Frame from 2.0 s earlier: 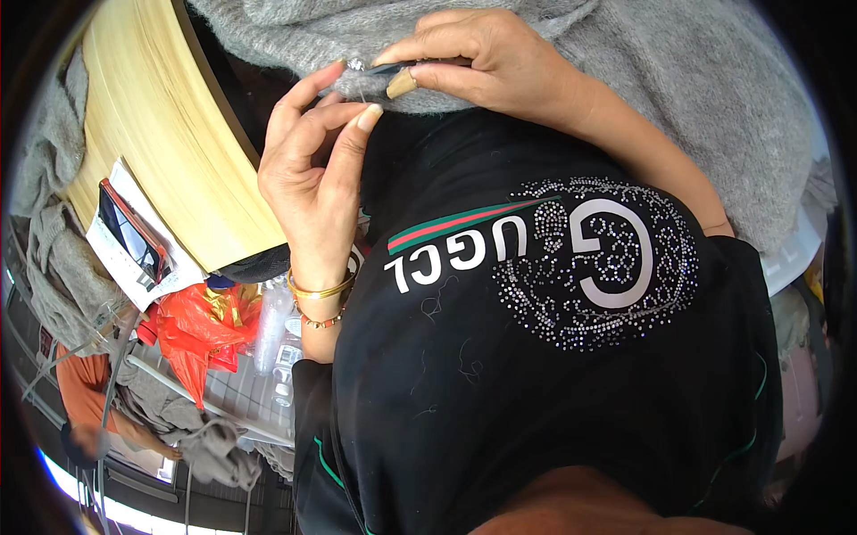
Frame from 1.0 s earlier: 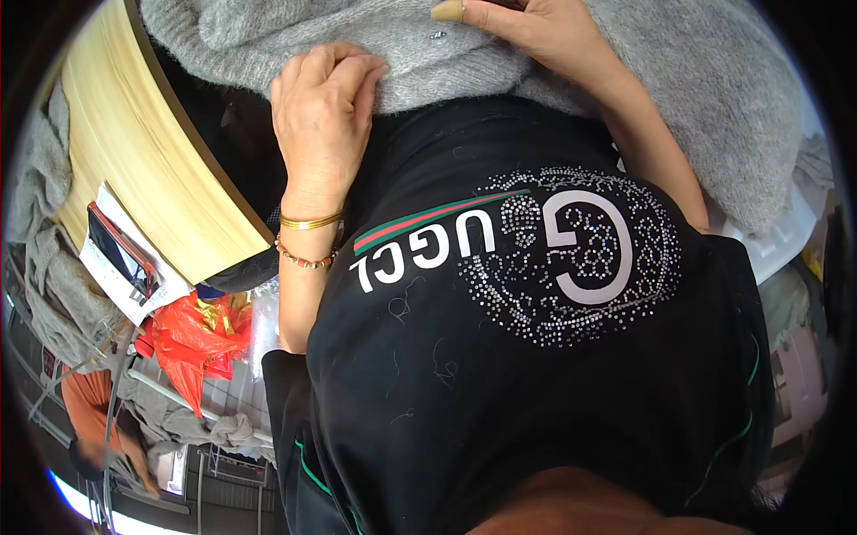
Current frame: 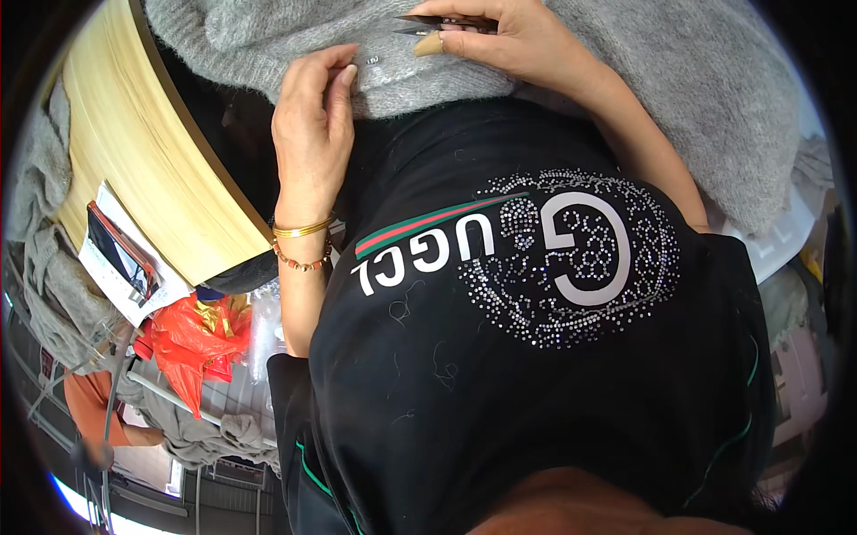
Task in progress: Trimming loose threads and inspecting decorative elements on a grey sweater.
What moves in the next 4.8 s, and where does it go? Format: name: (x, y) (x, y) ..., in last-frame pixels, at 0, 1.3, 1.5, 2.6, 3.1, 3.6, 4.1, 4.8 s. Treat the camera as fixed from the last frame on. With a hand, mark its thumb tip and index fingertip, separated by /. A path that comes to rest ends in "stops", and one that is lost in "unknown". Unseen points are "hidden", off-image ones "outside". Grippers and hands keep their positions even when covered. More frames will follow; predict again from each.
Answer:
black thread snips: (449, 23) (425, 48) (409, 56) (395, 63) (407, 61) (429, 64) hidden hidden
grey knit sweater with jeweled buttons: (348, 43) (335, 49) (327, 49) (324, 56) (334, 7) outside (392, 54) (405, 49)
left hand: (353, 71)/(348, 55) (351, 85)/(346, 75) (347, 87)/(340, 80) (355, 105)/(347, 104) (387, 104)/(374, 102) (410, 111)/(398, 106) (384, 114)/(371, 116) (448, 80)/(457, 65)
right hand: (438, 46)/(418, 19) (421, 71)/(399, 42) (407, 77)/(392, 48) (397, 81)/(383, 57) (423, 70)/(405, 54) (438, 73)/(420, 63) (456, 13)/(436, 6) (501, 17)/(477, 1)

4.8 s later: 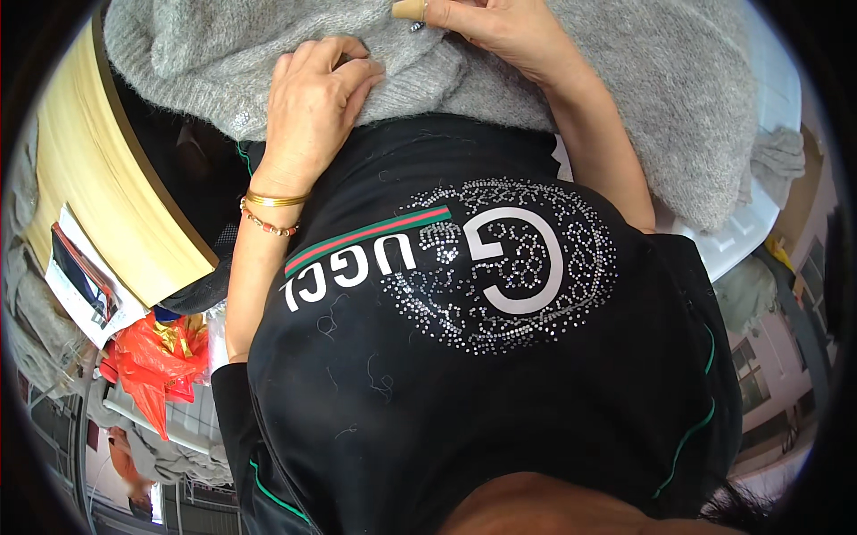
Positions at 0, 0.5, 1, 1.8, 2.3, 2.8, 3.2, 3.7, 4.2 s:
black thread snips: hidden (412, 30) (426, 24) (422, 34) (401, 66) (388, 65) (409, 45) (450, 12) outside
grey knit sweater with jeweled buttons: (321, 53) (312, 52) (315, 51) (313, 51) (311, 54) (307, 52) (306, 52) (329, 38) (327, 40)
left hand: (369, 80)/(377, 64) (341, 80)/(340, 63) (361, 83)/(361, 61) (367, 83)/(352, 83) (353, 93)/(342, 95) (354, 100)/(345, 99) (359, 100)/(348, 102) (397, 53)/(404, 28) (402, 24)/(402, 13)
right hand: (410, 8)/outside (394, 49)/(390, 23) (404, 43)/(400, 23) (402, 52)/(399, 25) (406, 81)/(394, 59) (389, 76)/(378, 55) (407, 55)/(391, 37) outside outside

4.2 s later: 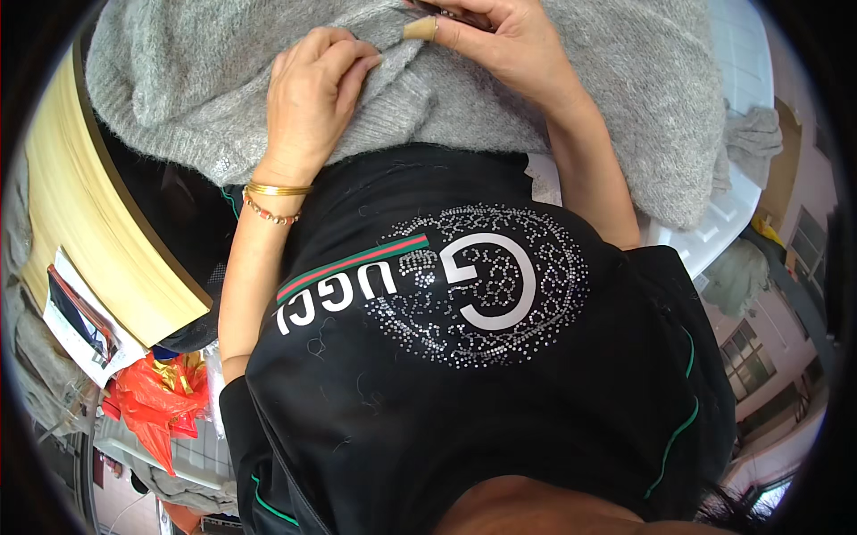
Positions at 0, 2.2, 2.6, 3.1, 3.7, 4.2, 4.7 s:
black thread snips: (453, 13) (454, 6) outside (676, 108) (780, 226) hidden (798, 192)
grey knit sweater with jeweled buttons: (649, 100) (649, 100) (649, 100) (742, 87) (808, 216) (567, 141) (522, 83)
right hand: (425, 27)/(410, 6) (441, 16)/outside outside (630, 132)/(653, 36) (765, 250)/(792, 142) unknown

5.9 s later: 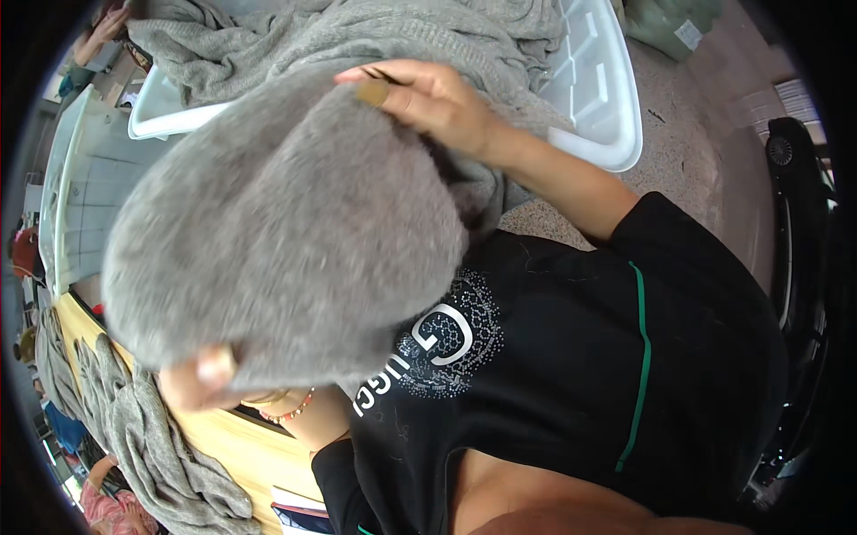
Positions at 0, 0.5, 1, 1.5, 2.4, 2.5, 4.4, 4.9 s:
black thread snips: (384, 78) (104, 355) outside hidden hidden hidden hidden hidden
grey knit sweater with jeweled buttons: (301, 221) (228, 329) (222, 341) (243, 356) (296, 291) (293, 304) hidden (214, 377)
left hand: (210, 335)/(186, 317) (150, 380)/(132, 368) (166, 441)/(152, 429) (189, 481)/(179, 469) (228, 316)/(228, 309) (209, 326)/(210, 317) (161, 419)/(152, 419) (166, 360)/(149, 352)
right hand: (361, 92)/(334, 86) (114, 403)/(120, 395) outside outside (201, 249)/(206, 249) (214, 248)/(218, 249) unknown

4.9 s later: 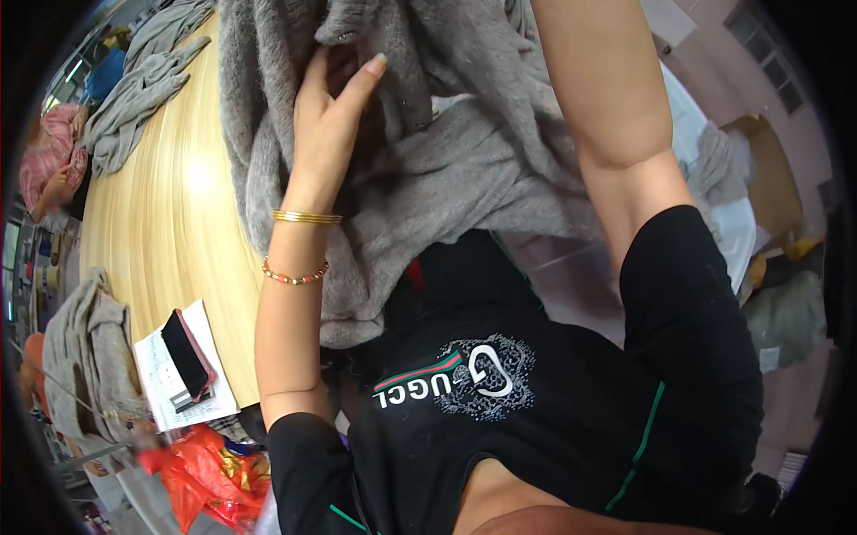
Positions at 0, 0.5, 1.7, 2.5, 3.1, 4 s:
grey knit sweater with jeweled buttons: (402, 134) (385, 177) (414, 228) (411, 216) (419, 221) (422, 222)
left hand: (377, 64)/(352, 44) (319, 232)/(311, 160) (340, 198)/(340, 189) (342, 194)/(345, 186) (358, 200)/(353, 185) (359, 205)/(359, 192)

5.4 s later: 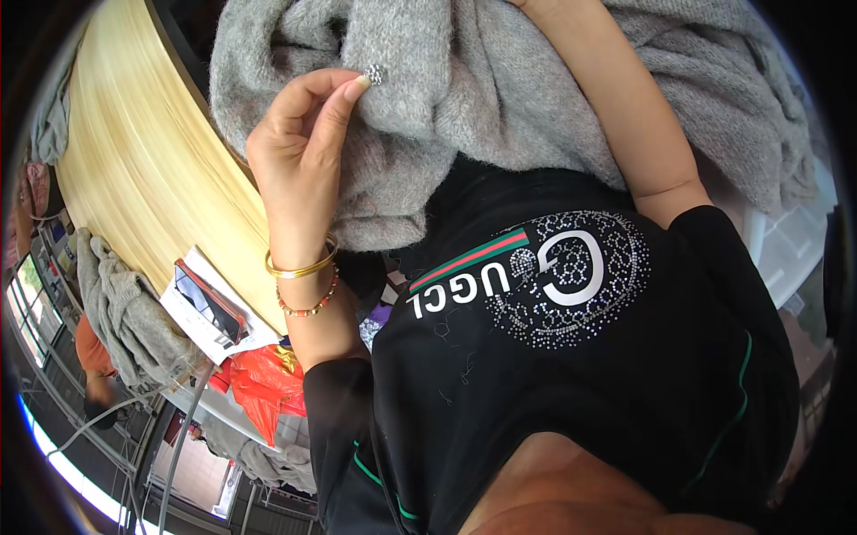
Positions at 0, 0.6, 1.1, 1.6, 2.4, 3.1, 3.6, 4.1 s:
black thread snips: hidden hidden (438, 95) (439, 87) (456, 78) (474, 76) (460, 27) hidden
grey knit sweater with jeweled buttons: (462, 87) (448, 108) (445, 81) (445, 85) (465, 89) (475, 86) (480, 109) (479, 123)
left hand: (353, 84)/(350, 75) (328, 92)/(350, 83) (331, 91)/(350, 87) (346, 93)/(360, 94) (373, 96)/(389, 95) (376, 98)/(387, 98) (373, 76)/(381, 42) (393, 88)/(379, 31)
right hand: outside outside (455, 96)/(431, 70) (483, 112)/(451, 52) (493, 105)/(477, 50) (506, 103)/(496, 50) (467, 50)/(461, 16) (445, 62)/(470, 57)

